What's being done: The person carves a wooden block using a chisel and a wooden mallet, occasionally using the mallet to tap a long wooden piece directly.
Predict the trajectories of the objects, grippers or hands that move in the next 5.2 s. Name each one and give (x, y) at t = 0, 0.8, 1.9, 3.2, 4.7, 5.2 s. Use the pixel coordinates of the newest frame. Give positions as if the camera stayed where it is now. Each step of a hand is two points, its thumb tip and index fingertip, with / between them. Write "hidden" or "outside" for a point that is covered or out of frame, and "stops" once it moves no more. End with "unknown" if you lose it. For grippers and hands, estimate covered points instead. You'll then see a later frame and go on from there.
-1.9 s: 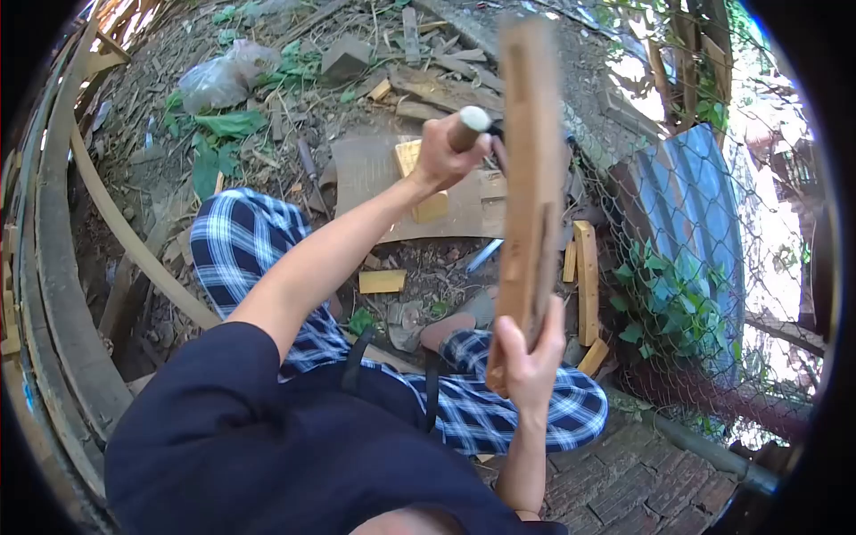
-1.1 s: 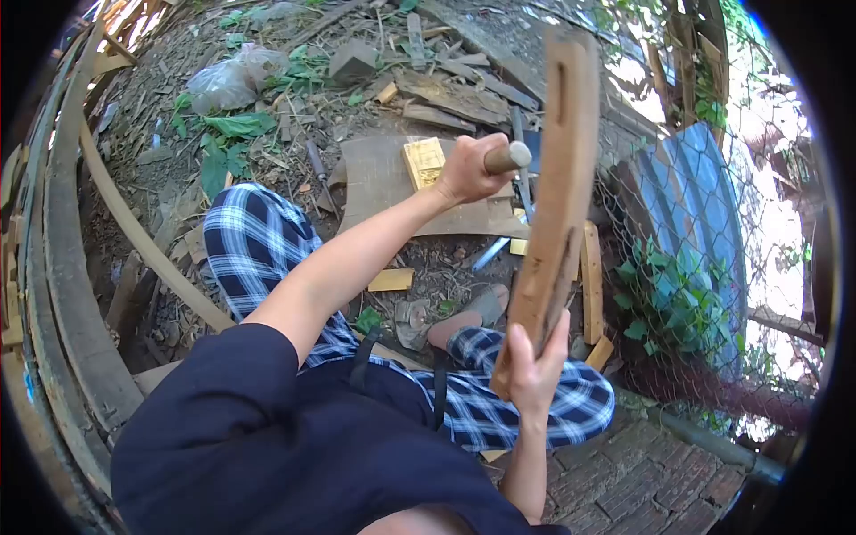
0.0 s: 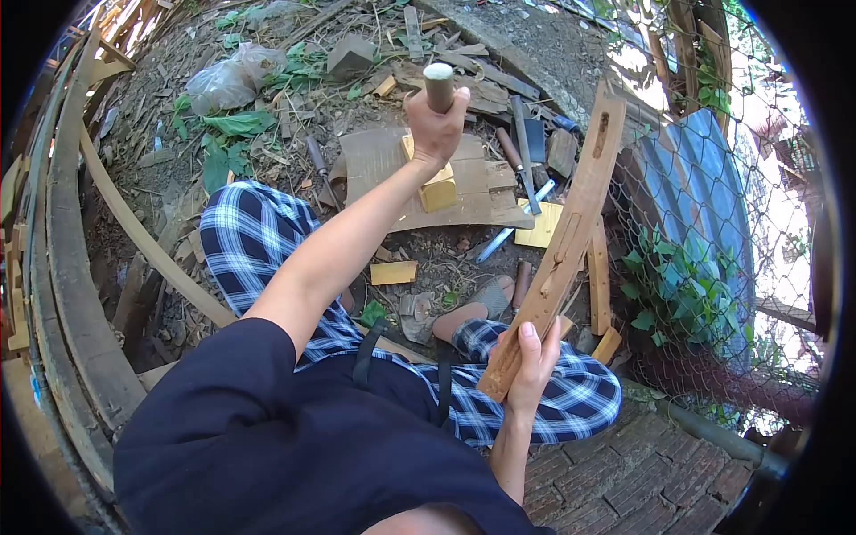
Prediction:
wooden-handled chisel: (437, 118) (477, 142) (493, 199) (437, 115) (476, 165) (471, 161)
long slotted wooden beam: (570, 241) (606, 193) (574, 232) (555, 241) (705, 333) (692, 349)
left hand: (463, 91)/(456, 108) (511, 129)/(504, 125) (520, 204)/(519, 195) (464, 94)/(453, 104) (508, 159)/(497, 155) (506, 154)/(496, 149)
right hand: (526, 324)/(529, 309) (541, 304)/(568, 280) (540, 308)/(542, 296) (525, 315)/(524, 306) (655, 333)/(636, 282) (615, 366)/(649, 303)

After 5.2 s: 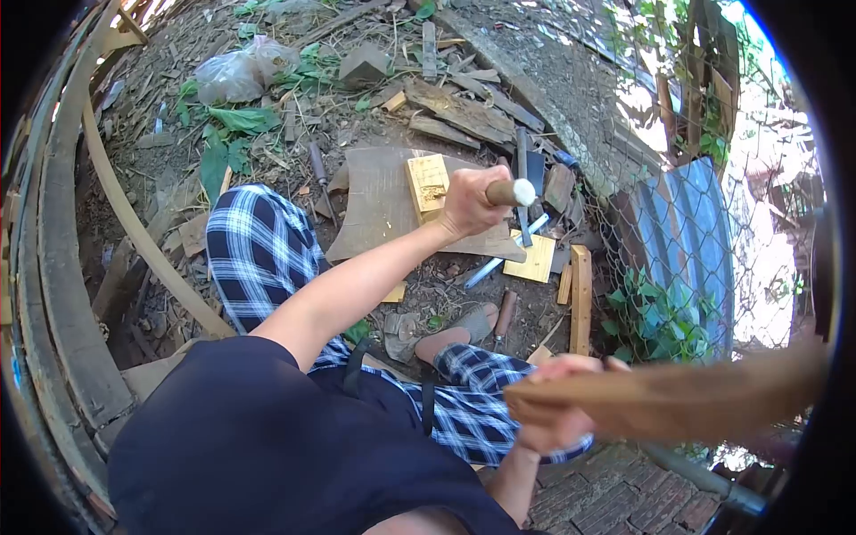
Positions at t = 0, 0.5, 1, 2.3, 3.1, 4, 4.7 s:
wooden-handled chisel: (479, 197) (480, 198) (476, 251) (481, 216) (478, 223) (466, 181) (462, 168)
long slotted wooden beam: (669, 399) (612, 244) (572, 283) (554, 279) (527, 247) (543, 260) (551, 289)
left hand: (514, 194)/(504, 189) (512, 198)/(504, 189) (509, 262)/(494, 257) (519, 217)/(501, 214) (523, 223)/(506, 222) (497, 176)/(488, 175) (502, 159)/(487, 169)
right hand: (600, 410)/(634, 354) (511, 361)/(549, 339) (516, 367)/(529, 348) (505, 356)/(514, 342) (478, 357)/(510, 334) (475, 363)/(507, 338) (488, 374)/(507, 355)

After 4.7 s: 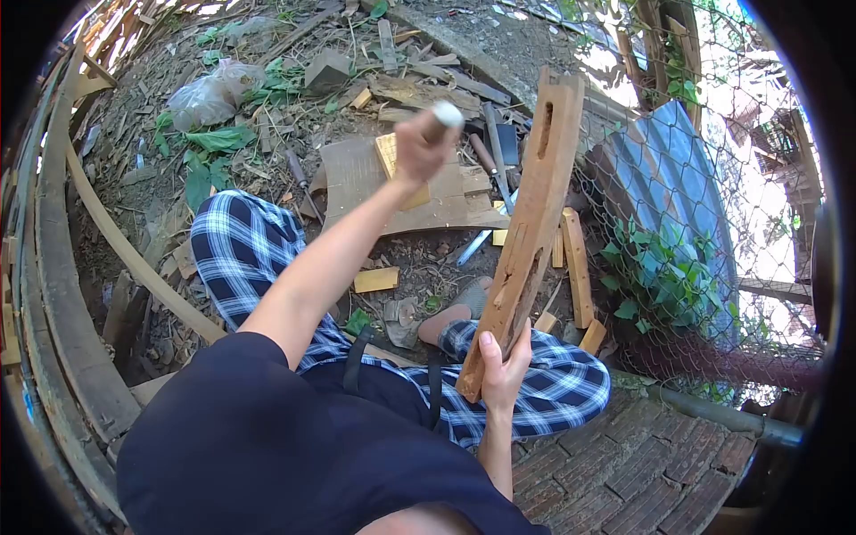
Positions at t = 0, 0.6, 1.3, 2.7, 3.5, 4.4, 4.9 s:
wooden-handled chisel: (425, 139) (453, 167) (377, 89) (411, 123) (434, 157) (349, 86) (397, 74)
long slotted wooden beam: (532, 238) (512, 238) (528, 241) (486, 188) (536, 217) (502, 213) (523, 230)
carved yellow wooden block: (403, 170) (391, 147) (400, 148) (383, 143) stops
left hand: (462, 124)/(449, 136) (481, 173)/(479, 169) (401, 57)/(396, 73) (445, 107)/(436, 105) (471, 149)/(452, 154) (363, 55)/(359, 64) (427, 51)/(415, 71)
right hand: (484, 332)/(502, 312) (475, 334)/(495, 318) (489, 327)/(504, 310) (476, 241)/(519, 201) (499, 275)/(537, 236) (468, 298)/(507, 253) (488, 298)/(521, 261)

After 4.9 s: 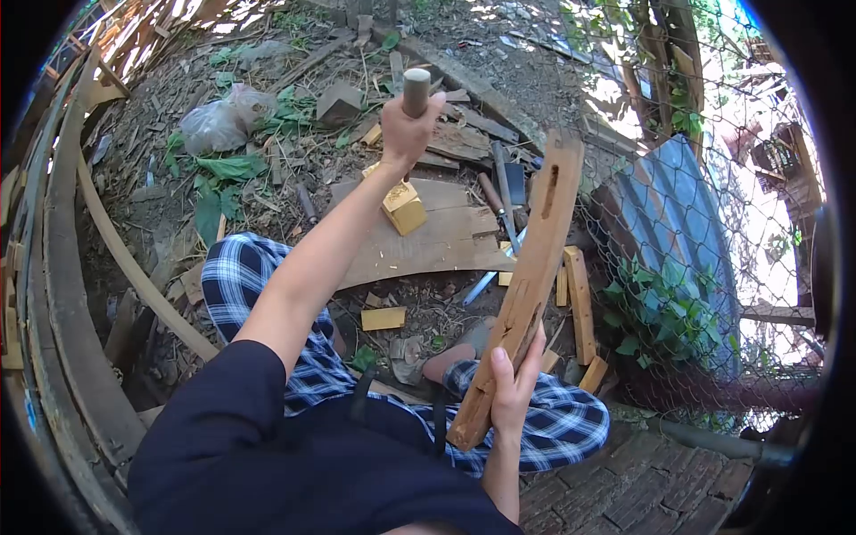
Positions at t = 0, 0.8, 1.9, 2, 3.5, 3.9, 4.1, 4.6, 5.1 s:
wooden-handled chisel: (412, 120) (432, 166) (388, 146) (401, 151) (454, 149) (453, 154) (442, 137) (432, 134) (438, 141)
long slotted wooden beam: (531, 284) (642, 214) (508, 263) (489, 268) (502, 258) (503, 249) (495, 259) (497, 262) (492, 255)
carved yellow wooden block: (396, 199) (396, 199) (421, 206) stops
left hand: (441, 97)/(430, 117) (469, 150)/(455, 152) (396, 105)/(393, 128) (412, 112)/(408, 133) (477, 136)/(461, 127) (480, 143)/(463, 127) (471, 121)/(454, 115) (455, 117)/(438, 116) (461, 122)/(441, 122)
right hand: (495, 349)/(527, 312) (557, 314)/(614, 265) (485, 319)/(523, 284) (473, 316)/(505, 283) (482, 312)/(509, 278) (480, 313)/(511, 276) (471, 318)/(503, 281) (472, 321)/(504, 287) (471, 315)/(505, 279)

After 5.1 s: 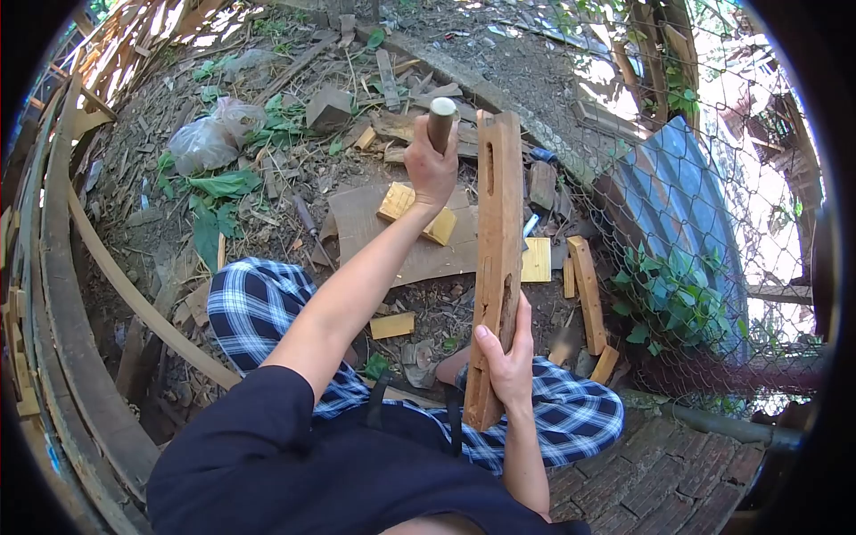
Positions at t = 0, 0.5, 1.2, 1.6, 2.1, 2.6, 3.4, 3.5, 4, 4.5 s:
wooden-handled chisel: (435, 147) (463, 168) (468, 168) (339, 178) (403, 161) (396, 166) (434, 179) (437, 183) (439, 195) (460, 273)
long slotted wooden beam: (499, 263) (544, 226) (529, 263) (506, 291) (506, 297) (502, 298) (650, 261) (511, 233) (508, 256) (534, 288)
left hand: (456, 125)/(436, 126) (489, 147)/(474, 138) (501, 165)/(489, 151) (327, 144)/(336, 159) (435, 128)/(419, 137) (415, 127)/(410, 145) (463, 150)/(452, 161) (464, 156)/(453, 166) (478, 176)/(467, 175) (495, 288)/(484, 285)
right hand: (481, 326)/(512, 286) (537, 276)/(570, 229) (519, 303)/(535, 268) (497, 325)/(507, 294) (497, 330)/(508, 298) (493, 332)/(504, 302) (573, 339)/(625, 276) (496, 325)/(542, 268) (500, 333)/(540, 278) (513, 354)/(549, 311)

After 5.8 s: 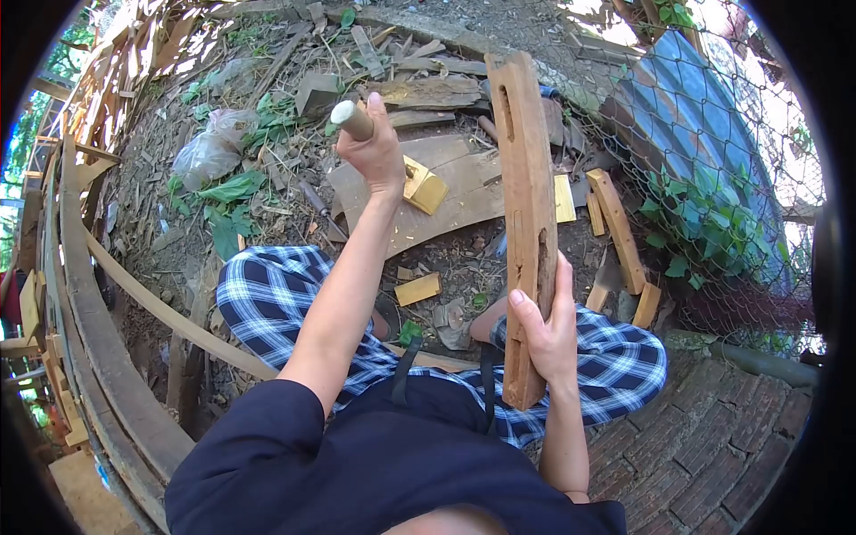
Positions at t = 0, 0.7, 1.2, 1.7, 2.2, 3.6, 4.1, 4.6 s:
wooden-handled chisel: (372, 142) (380, 141) (402, 146) (406, 142) (473, 212) (412, 153) (434, 178) (441, 172)
long slotted wooden beam: (530, 225) (521, 212) (472, 169) (501, 217) (567, 235) (465, 174) (518, 228) (546, 247)
left hand: (374, 99)/(384, 125) (387, 101)/(393, 122) (427, 110)/(419, 115) (423, 108)/(416, 119) (512, 212)/(498, 210) (443, 133)/(432, 127) (469, 156)/(453, 165) (460, 155)/(461, 154)
right hand: (516, 291)/(546, 246) (507, 281)/(537, 234) (495, 272)/(527, 201) (506, 283)/(535, 224) (550, 295)/(581, 252) (492, 280)/(531, 209) (523, 298)/(550, 241) (539, 308)/(565, 264)

